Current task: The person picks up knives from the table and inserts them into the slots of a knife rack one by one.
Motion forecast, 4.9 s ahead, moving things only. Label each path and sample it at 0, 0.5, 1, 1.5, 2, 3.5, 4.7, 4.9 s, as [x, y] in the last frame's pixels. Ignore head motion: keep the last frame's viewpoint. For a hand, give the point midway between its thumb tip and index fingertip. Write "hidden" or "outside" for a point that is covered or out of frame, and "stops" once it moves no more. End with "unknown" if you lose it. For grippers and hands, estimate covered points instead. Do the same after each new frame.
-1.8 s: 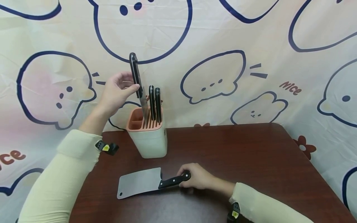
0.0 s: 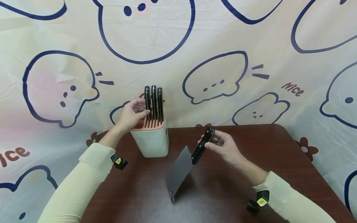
black-handled cleaver: [186, 163] [197, 152] [206, 139] [200, 138] [191, 134] [164, 135] [128, 111] [126, 105]
left hand: [144, 106] [141, 104] [146, 106] [164, 110] [181, 116] [160, 119] [118, 88] [115, 83]
right hand: [199, 140] [208, 130] [209, 120] [199, 113] [189, 108] [181, 107] [160, 120] [159, 120]

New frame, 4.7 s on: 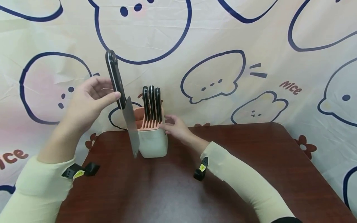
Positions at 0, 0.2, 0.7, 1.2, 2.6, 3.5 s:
black-handled cleaver: [126, 111] [123, 105] [117, 92] [126, 86] [142, 110] [143, 120]
left hand: [116, 89] [112, 83] [102, 66] [112, 64] [133, 92] [138, 113]

